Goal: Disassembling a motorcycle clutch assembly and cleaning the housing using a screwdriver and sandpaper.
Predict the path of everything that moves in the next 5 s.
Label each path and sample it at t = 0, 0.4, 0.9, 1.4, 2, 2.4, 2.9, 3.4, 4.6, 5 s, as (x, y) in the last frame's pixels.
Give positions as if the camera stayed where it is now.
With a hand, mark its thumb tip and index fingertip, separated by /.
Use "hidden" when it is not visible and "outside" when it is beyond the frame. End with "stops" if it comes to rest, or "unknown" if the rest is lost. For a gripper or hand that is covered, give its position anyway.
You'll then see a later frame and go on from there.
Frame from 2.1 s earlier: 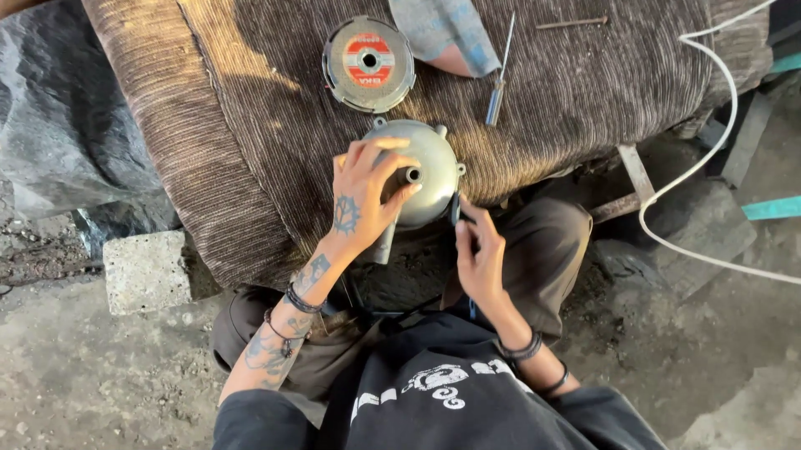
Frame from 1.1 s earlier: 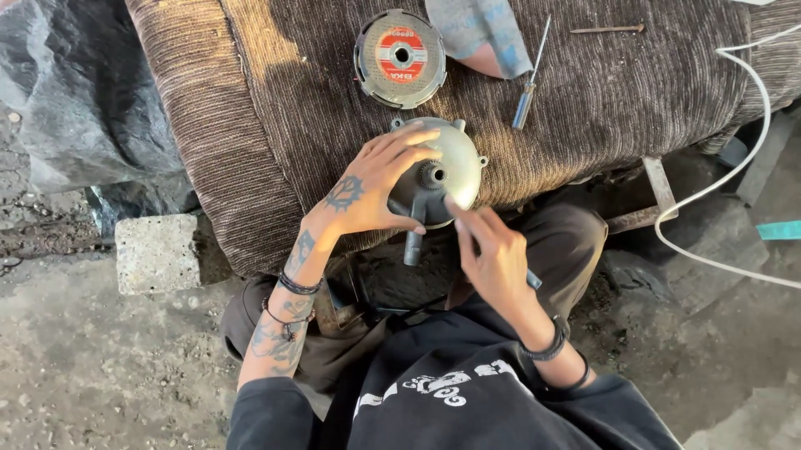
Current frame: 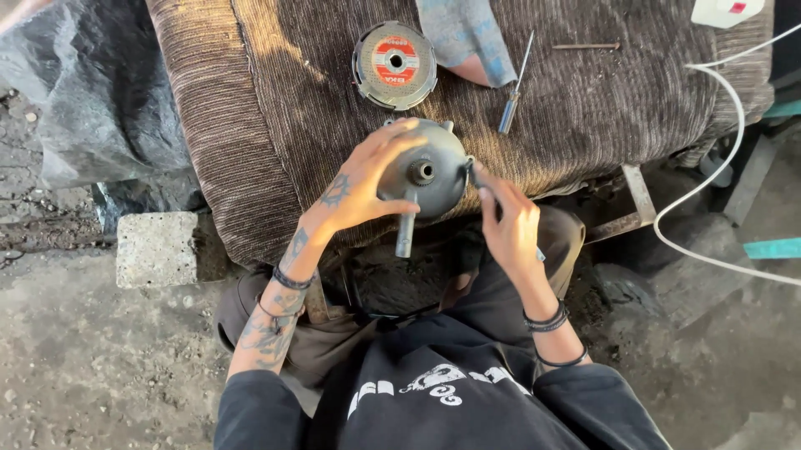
blue-handled wire brush: (503, 210) (423, 208) (378, 211) (370, 208) (365, 190) (351, 231) (358, 176) (358, 192) (361, 228) (368, 256)
left hand: (429, 216)/(429, 141) (403, 215)/(394, 180) (387, 199)/(390, 179) (391, 188)/(411, 151) (395, 170)/(411, 134) (370, 213)/(387, 170) (376, 152)/(386, 108) (376, 173)/(384, 125) (365, 212)/(361, 173) (376, 239)/(375, 202)
right hand: (482, 188)/(472, 168) (426, 221)/(421, 193) (444, 152)/(436, 144) (429, 173)/(437, 151) (428, 169)/(436, 155) (425, 169)/(434, 158) stops

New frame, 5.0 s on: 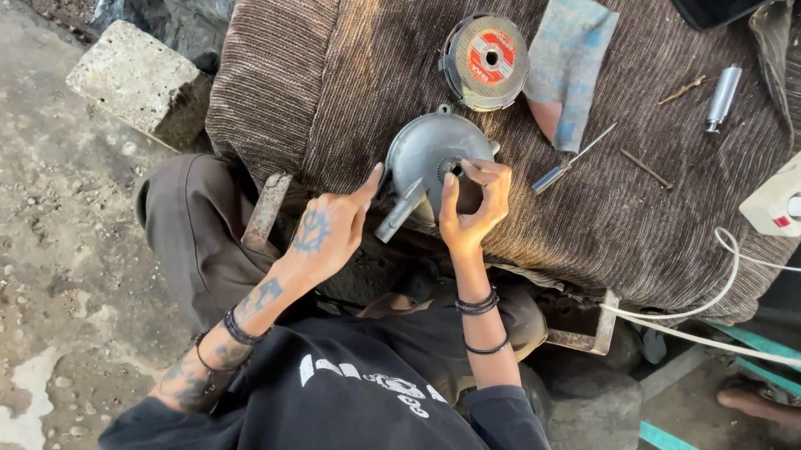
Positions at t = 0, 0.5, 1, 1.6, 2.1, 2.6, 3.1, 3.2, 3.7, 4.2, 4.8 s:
round grey metal housing with spout: (441, 162) (443, 166) (442, 163) (442, 165) (443, 166) (439, 170) (433, 174) (433, 174) (433, 174) (442, 179) (414, 195)
blue-handled wire brush: (338, 219) (353, 178) (350, 184) (359, 201) (369, 221) (340, 237) (386, 269) (383, 271) (431, 294) (418, 293) (413, 277)
left hand: (357, 207)/(379, 173) (371, 168)/(392, 133) (369, 168)/(388, 133) (374, 192)/(397, 154) (384, 215)/(411, 169) (347, 232)/(358, 194) (395, 272)/(407, 240) (392, 273)/(404, 235) (372, 214)/(405, 242) (411, 221)/(390, 240) (388, 258)/(373, 265)
right hand: (450, 174)/(458, 170) (451, 171)/(460, 172) (452, 169)/(461, 170) (453, 170)/(461, 168) (453, 172)/(462, 169) (453, 175)/(469, 160) (382, 295)/(366, 287) (379, 300)/(364, 288) (411, 309)/(402, 303) (408, 313)/(399, 303) (409, 302)/(394, 299)

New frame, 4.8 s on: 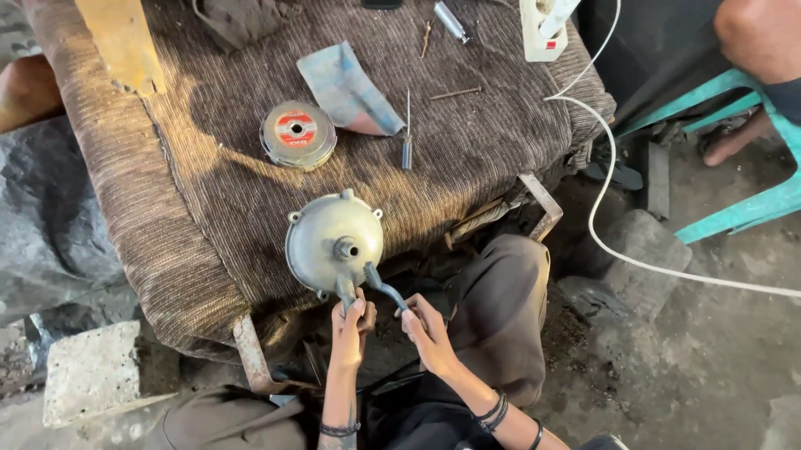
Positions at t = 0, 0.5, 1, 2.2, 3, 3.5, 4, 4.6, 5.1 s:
round grey metal housing with spout: (334, 244) (330, 247) (331, 249) (331, 254) (388, 214) (343, 236) (350, 227) (401, 233) (367, 252)
blue-handled wire brush: (393, 294) (388, 300) (382, 304) (394, 291) (456, 266) (439, 211) (437, 198) (464, 178) (465, 171)
left hand: (364, 299)/(362, 315) (363, 289)/(355, 306) (364, 288)/(351, 314) (368, 290)/(356, 305) (400, 260)/(399, 233) (342, 265)/(332, 234) (362, 265)/(364, 247) (359, 263)/(364, 257) (341, 270)/(362, 268)
right hand: (405, 311)/(398, 321) (396, 312)/(396, 329) (385, 315)/(390, 332) (392, 297)/(391, 314) (464, 268)/(460, 293) (425, 211)/(447, 227) (391, 217)/(429, 235) (409, 195)/(447, 212) (401, 199)/(438, 215)

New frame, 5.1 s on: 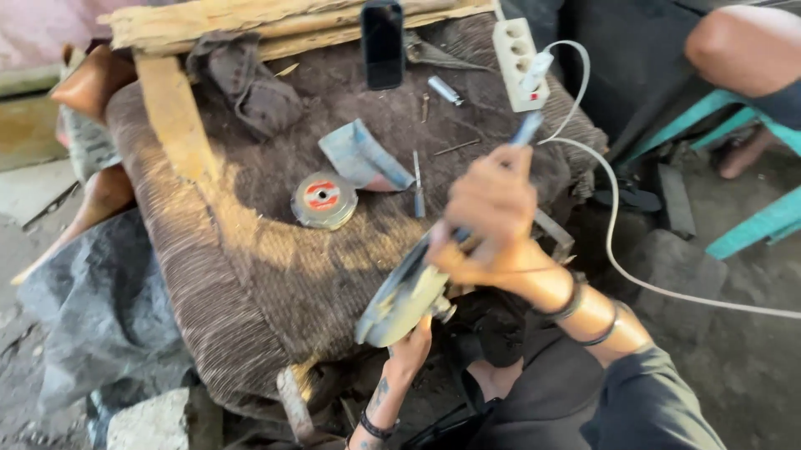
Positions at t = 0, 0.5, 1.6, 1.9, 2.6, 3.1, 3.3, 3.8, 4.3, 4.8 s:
round grey metal housing with spout: (403, 295) (391, 266) (373, 254) (369, 261) (382, 265) (390, 268) (388, 267) (386, 268) (389, 266) (386, 250)
blue-handled wire brush: (482, 204) (514, 177) (485, 227) (496, 236) (485, 254) (447, 260) (447, 271) (428, 252) (465, 187) (446, 172)
left hand: (380, 316)/(400, 311) (427, 300)/(410, 276) (440, 311)/(418, 336) (436, 318)/(418, 344) (430, 297)/(420, 320) (398, 304)/(420, 327) (396, 305)/(420, 325) (392, 306)/(419, 324) (389, 305)/(414, 329) (384, 285)/(408, 305)
right hand: (435, 231)/(465, 242) (460, 209)/(474, 243) (485, 176)/(511, 199) (554, 182)/(528, 207) (481, 246)/(472, 225) (429, 251)/(415, 245) (435, 262)/(420, 255) (421, 247)/(403, 237) (467, 194)/(457, 174) (380, 191)/(383, 179)

